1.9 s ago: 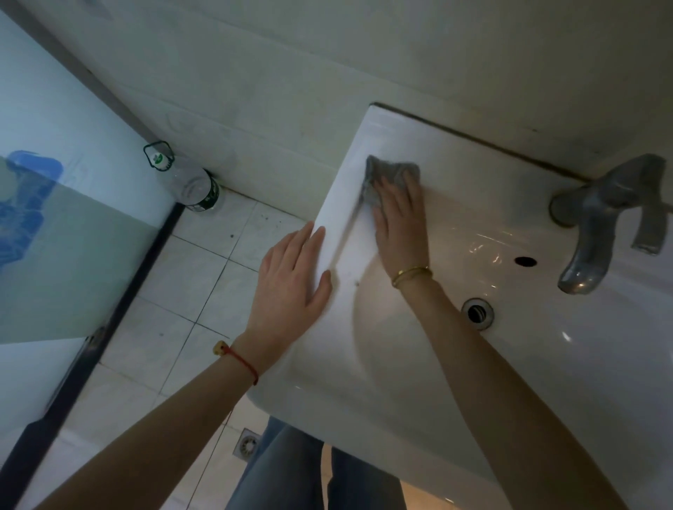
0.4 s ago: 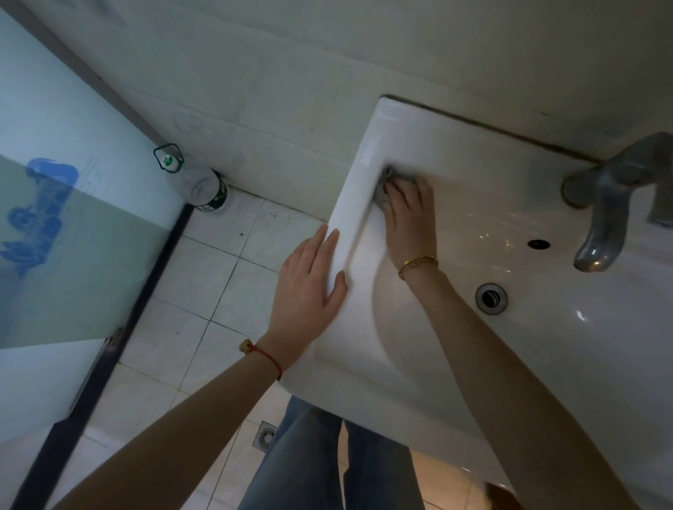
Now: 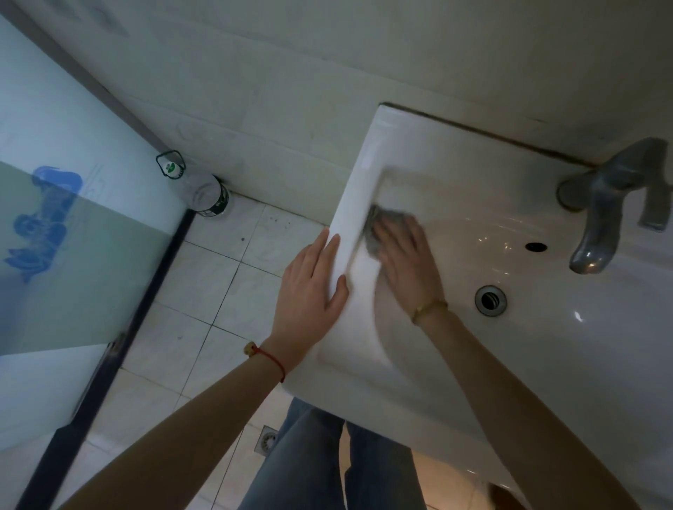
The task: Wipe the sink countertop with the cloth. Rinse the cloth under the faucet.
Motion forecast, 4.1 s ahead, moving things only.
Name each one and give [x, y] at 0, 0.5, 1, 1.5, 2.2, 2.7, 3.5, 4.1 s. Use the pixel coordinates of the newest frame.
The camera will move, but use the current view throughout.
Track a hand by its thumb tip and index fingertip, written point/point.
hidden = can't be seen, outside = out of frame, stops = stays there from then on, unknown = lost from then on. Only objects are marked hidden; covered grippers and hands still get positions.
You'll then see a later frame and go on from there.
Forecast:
grey cloth: [383, 227] [386, 219] [381, 236] [368, 261] [536, 336] [556, 315] [531, 296] [550, 286]
left hand: [341, 276]/[332, 238] [342, 276]/[332, 238] [342, 276]/[332, 238] [344, 276]/[332, 238] [548, 253]/[545, 235] [651, 219]/[640, 241] [530, 276]/[529, 291] [527, 259]/[536, 279]
right hand: [387, 247]/[378, 220] [394, 245]/[383, 217] [388, 259]/[373, 228] [369, 281]/[363, 261] [549, 320]/[556, 319] [570, 290]/[566, 288] [548, 270]/[540, 272] [544, 272]/[540, 282]

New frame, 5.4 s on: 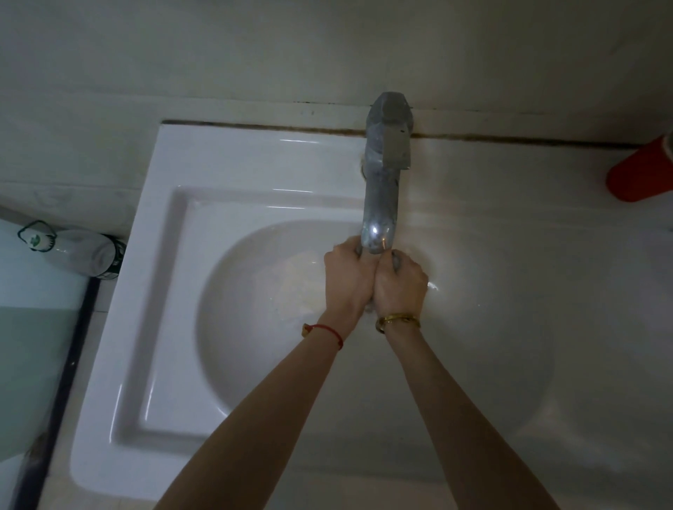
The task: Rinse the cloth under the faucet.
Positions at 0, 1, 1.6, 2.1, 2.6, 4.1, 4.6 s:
grey cloth: [379, 263] [376, 263] [378, 260] [381, 270] [370, 261] [355, 285] [362, 319]
left hand: [377, 242]/[371, 266] [373, 248]/[370, 277] [372, 239]/[375, 247] [377, 253]/[378, 268] [376, 241]/[369, 266] [341, 248]/[345, 281] [335, 272]/[339, 314]
right hand: [390, 245]/[382, 273] [388, 253]/[384, 271] [384, 248]/[379, 266] [391, 245]/[384, 270] [388, 242]/[385, 268] [412, 212]/[431, 147] [448, 252]/[442, 232]

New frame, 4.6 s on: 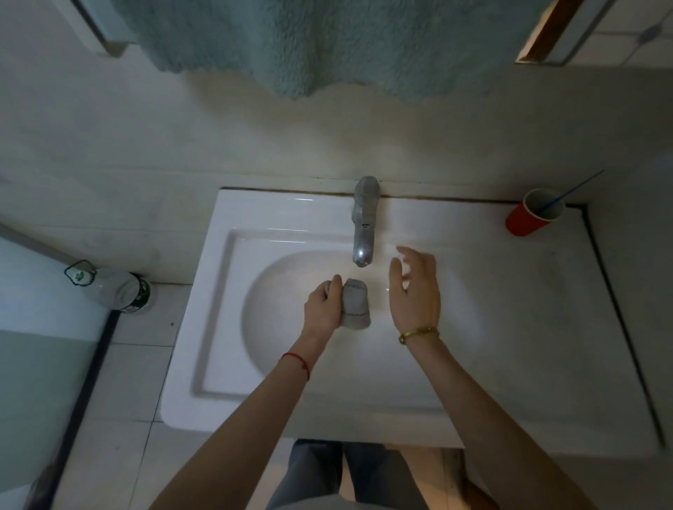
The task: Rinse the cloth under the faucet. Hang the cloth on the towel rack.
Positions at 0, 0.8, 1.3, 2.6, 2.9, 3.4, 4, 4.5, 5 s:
grey cloth: [352, 303] [368, 295] [366, 304] [79, 415] outside outside outside outside outside
left hand: [336, 275]/[339, 300] [362, 283]/[362, 309] [354, 297]/[357, 317] [36, 429]/[53, 423] outside outside outside outside outside
right hand: [395, 258]/[394, 249] [373, 283]/[369, 307] [370, 287]/[370, 310] [84, 371]/[86, 379] outside outside outside outside outside

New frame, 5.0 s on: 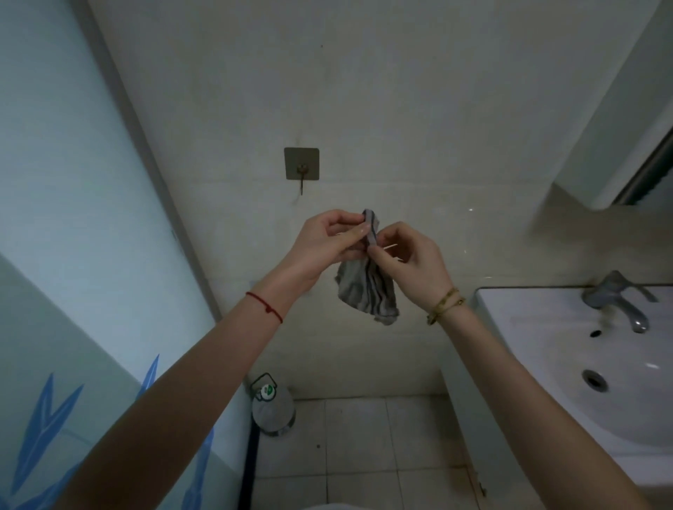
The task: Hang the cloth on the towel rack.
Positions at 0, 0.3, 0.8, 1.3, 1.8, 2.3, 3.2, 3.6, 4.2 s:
grey cloth: [367, 276] [383, 254] [408, 222] [458, 195] [468, 81] outside outside outside outside
left hand: [366, 226]/[366, 224] [360, 208]/[354, 197] [349, 170]/[354, 179] [421, 126]/[432, 122] outside outside unknown
right hand: [369, 246]/[377, 248] [411, 216]/[405, 220] [479, 124]/[465, 133] outside/[467, 10] outside outside unknown

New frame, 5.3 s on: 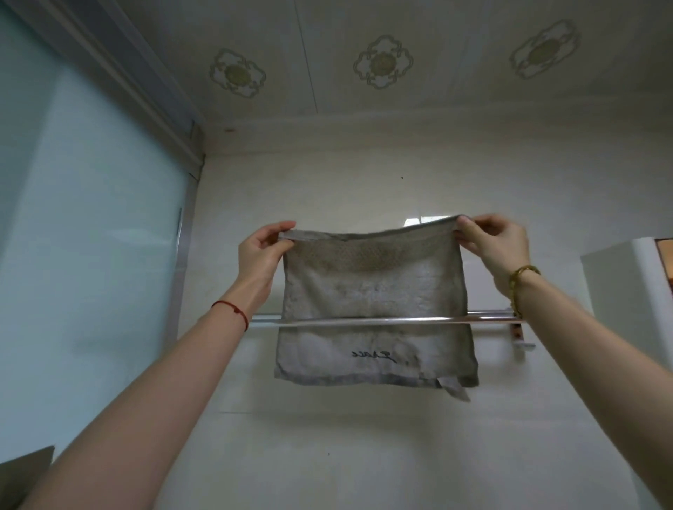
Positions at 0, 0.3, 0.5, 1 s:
grey cloth: [374, 305] [369, 347] [375, 358] [375, 367]
left hand: [291, 245]/[293, 226] [276, 310]/[281, 290] [268, 372]/[281, 342] [300, 389]/[278, 371]
right hand: [459, 220]/[461, 225] [469, 309]/[470, 297] [487, 347]/[480, 342] [469, 379]/[465, 388]

